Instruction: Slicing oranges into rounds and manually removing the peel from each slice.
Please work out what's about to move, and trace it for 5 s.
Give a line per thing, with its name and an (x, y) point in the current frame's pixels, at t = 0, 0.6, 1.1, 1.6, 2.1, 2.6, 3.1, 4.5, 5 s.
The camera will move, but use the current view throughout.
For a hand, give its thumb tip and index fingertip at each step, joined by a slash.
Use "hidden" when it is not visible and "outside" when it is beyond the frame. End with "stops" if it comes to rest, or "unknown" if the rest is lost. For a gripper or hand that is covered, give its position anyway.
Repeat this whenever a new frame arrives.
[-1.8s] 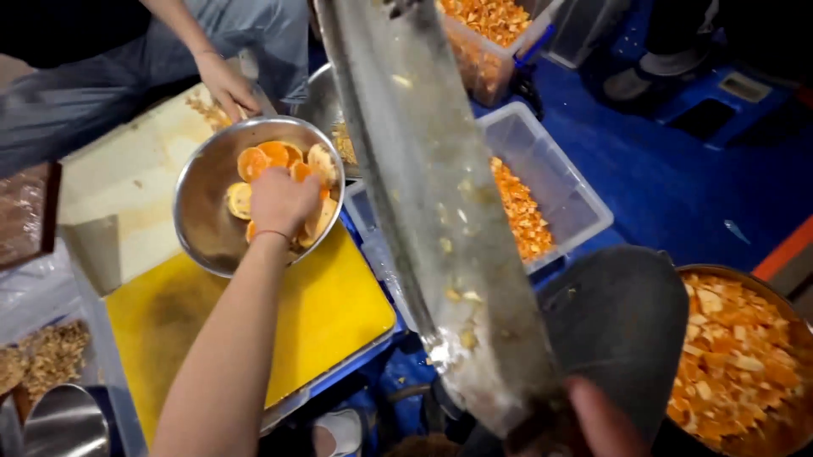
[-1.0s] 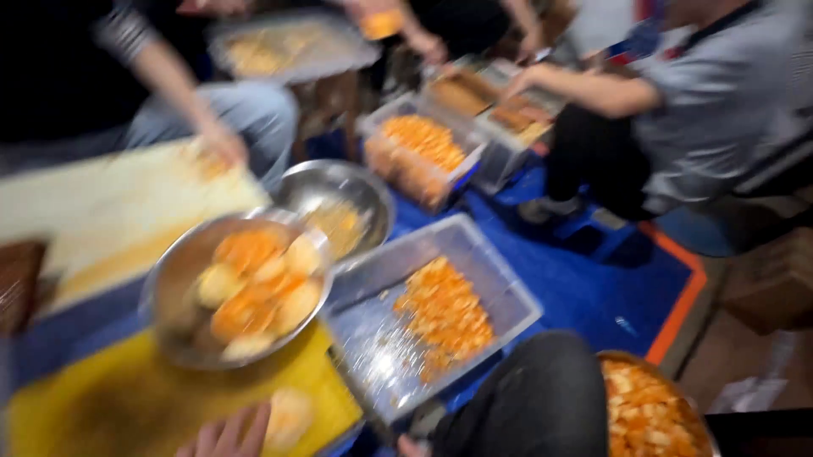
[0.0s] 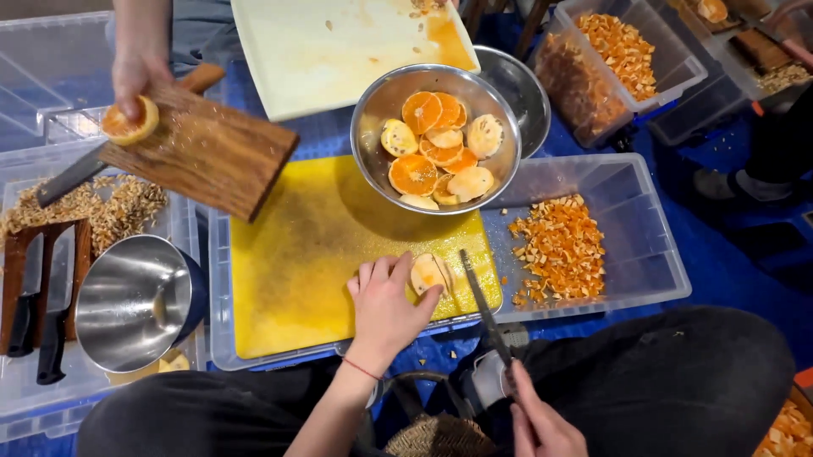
kitchen knife: (486, 317) (484, 321) (478, 320) (464, 322) (451, 307) (462, 314) (456, 320) (515, 307) (483, 307)
pale orange end slice: (429, 274) (430, 276) (430, 276) (431, 273) (430, 274) (429, 277) (429, 277) (471, 267) (454, 277)
left hand: (437, 288)/(414, 257) (377, 315)/(353, 266) (410, 314)/(379, 265) (426, 295)/(411, 262) (418, 292)/(409, 271) (421, 324)/(417, 310) (397, 344)/(387, 338) (477, 279)/(454, 251) (465, 290)/(452, 257)
right hand: (517, 407)/(514, 364) (514, 410)/(513, 360) (511, 408)/(508, 358) (502, 413)/(496, 362) (478, 393)/(474, 343) (494, 404)/(491, 354) (491, 408)/(487, 359) (542, 391)/(540, 347) (507, 397)/(504, 344)

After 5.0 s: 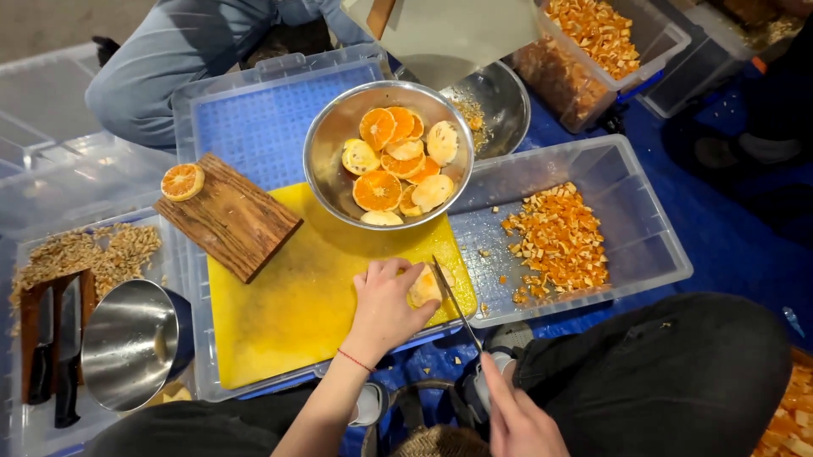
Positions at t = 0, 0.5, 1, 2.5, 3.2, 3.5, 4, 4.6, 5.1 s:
kitchen knife: (461, 314) (445, 303) (437, 307) (421, 332) (514, 274) (507, 277) (460, 315) (418, 300) (405, 314)
left hand: (438, 299)/(425, 267) (430, 299)/(420, 272) (420, 298)/(416, 280) (388, 287)/(377, 268) (382, 187)/(369, 179) (390, 173)/(377, 174) (396, 286)/(373, 273) (392, 313)/(365, 267) (380, 313)/(367, 282)
right hand: (492, 403)/(485, 349) (476, 391)/(468, 340) (467, 392)/(458, 340) (466, 400)/(454, 353) (527, 339)/(529, 300) (524, 342)/(526, 300) (502, 406)/(493, 355) (454, 387)/(441, 339) (444, 398)/(433, 357)

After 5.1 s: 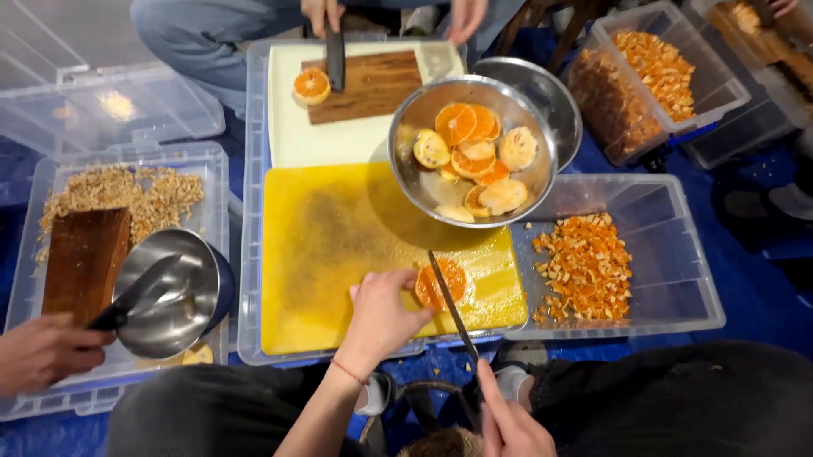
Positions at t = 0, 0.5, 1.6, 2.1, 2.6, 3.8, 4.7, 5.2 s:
kitchen knife: (455, 314) (494, 314) (514, 311) (502, 297) (494, 300) (472, 310) (566, 295) (550, 298)
bright orange round slice: (441, 284) (449, 280) (476, 281) (476, 284) (471, 284) (474, 282) hidden hidden
pale orange end slice: (503, 196) (503, 196) (503, 196) (503, 196) (503, 196) (503, 196) (514, 194) (487, 224)
left hand: (433, 308)/(421, 275) (425, 297)/(429, 271) (488, 310)/(460, 257) (488, 310)/(468, 259) (481, 311)/(454, 260) (436, 299)/(417, 266) (556, 222)/(520, 205) (506, 238)/(509, 226)
right hand: (485, 405)/(482, 362) (514, 401)/(518, 359) (542, 402)/(541, 355) (527, 386)/(525, 339) (518, 391)/(514, 342) (502, 403)/(497, 354) (570, 365)/(576, 325) (562, 371)/(565, 329)

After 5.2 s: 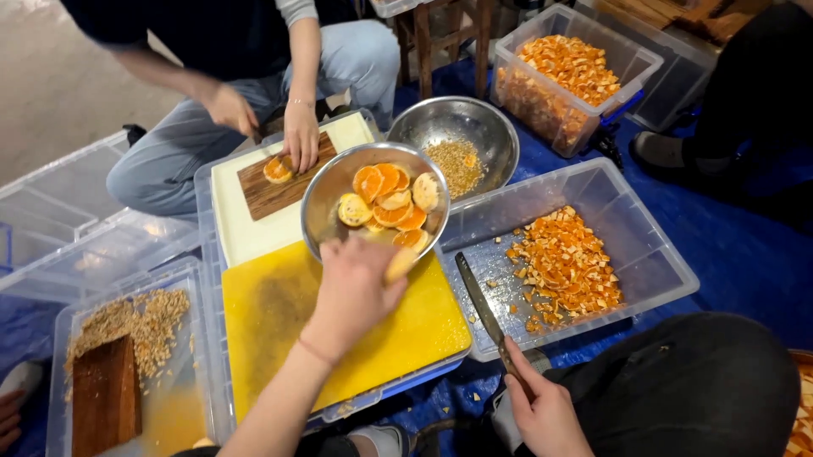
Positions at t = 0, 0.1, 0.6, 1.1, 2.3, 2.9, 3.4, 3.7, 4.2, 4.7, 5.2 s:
kitchen knife: (485, 312) (481, 312) (436, 357) (427, 348) (402, 337) (469, 335) (453, 347) (426, 326) (419, 328) (426, 358) (418, 338)
pale orange end slice: (400, 264) (411, 297) (406, 318) (409, 318) (411, 314) (428, 310) (418, 322) (420, 321) (424, 320) stops
left hand: (400, 276)/(400, 265) (405, 311)/(402, 280) (398, 338)/(393, 308) (390, 334)/(390, 317) (382, 337)/(383, 340) (436, 319)/(416, 293) (420, 342)/(400, 306) (419, 341)/(402, 306) (415, 338)/(401, 313) (400, 340)/(399, 332) (404, 340)/(405, 334)
right hand: (510, 380)/(507, 337) (508, 384)/(505, 340) (488, 440)/(460, 405) (475, 426)/(453, 386) (444, 416)/(428, 368) (513, 418)/(498, 370) (505, 434)/(485, 389) (468, 409)/(450, 360) (460, 413)/(444, 363) (475, 447)/(449, 401) (461, 420)/(441, 369)

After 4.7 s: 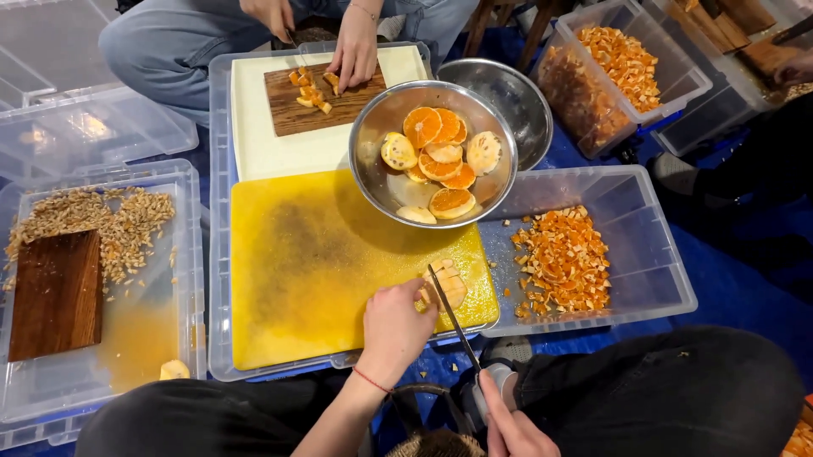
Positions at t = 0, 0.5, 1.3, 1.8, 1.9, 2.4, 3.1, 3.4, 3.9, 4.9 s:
kitchen knife: (457, 325) (445, 303) (454, 319) (465, 336) (465, 347) (534, 293) (516, 295) (523, 291) (469, 327) (445, 309)
yellow spotted orange end slice: (399, 151) (399, 151) (399, 151) (399, 151) (399, 151) (399, 151) (417, 155) (485, 276) (419, 278) (410, 278)
left hand: (431, 302)/(427, 293) (431, 302)/(430, 296) (432, 298)/(426, 284) (429, 299)/(419, 277) (406, 292)/(395, 265) (416, 219)/(413, 200) (420, 166)/(393, 163) (474, 283)/(472, 262) (417, 291)/(407, 268) (414, 285)/(402, 277)
right hand: (495, 421)/(480, 373) (476, 392)/(465, 339) (487, 410)/(479, 352) (503, 429)/(494, 373) (494, 428)/(487, 373) (544, 362)/(550, 319) (531, 358)/(527, 318) (534, 365)/(539, 324) (510, 416)/(500, 378) (479, 396)/(474, 346)

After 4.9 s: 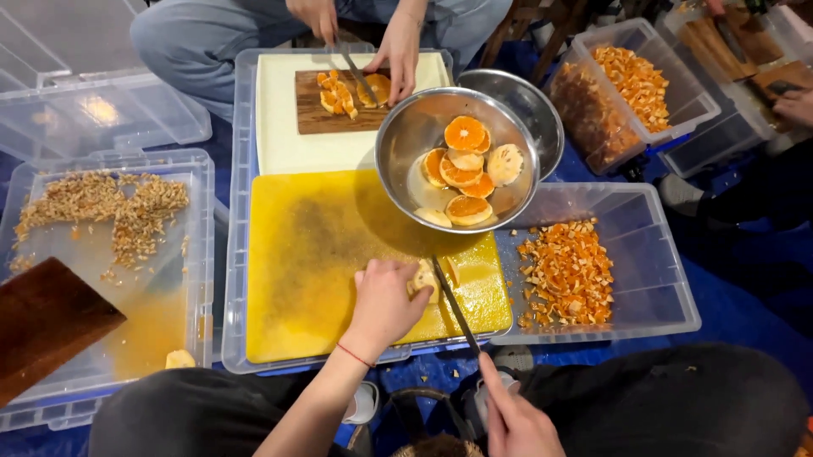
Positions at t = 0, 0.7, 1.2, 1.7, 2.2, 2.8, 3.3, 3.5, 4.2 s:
kitchen knife: (459, 312) (459, 308) (455, 314) (456, 325) (440, 296) (515, 307) (543, 311) (514, 313) (477, 293)
yellow spotted orange end slice: (426, 279) (438, 283) (441, 281) (442, 281) (444, 281) (459, 270) (487, 269) (480, 283) (465, 283)
left hand: (429, 287)/(417, 278) (435, 292)/(433, 284) (432, 293)/(430, 284) (427, 296)/(426, 289) (428, 295)/(427, 291) (480, 293)/(438, 261) (498, 270)/(476, 256) (488, 298)/(479, 267) (472, 297)/(461, 271)
right hand: (489, 400)/(486, 350) (484, 397)/(479, 348) (484, 403)/(474, 357) (492, 421)/(480, 378) (464, 385)/(461, 337) (538, 396)/(537, 349) (567, 399)/(566, 348) (545, 405)/(540, 353) (504, 385)/(498, 333)

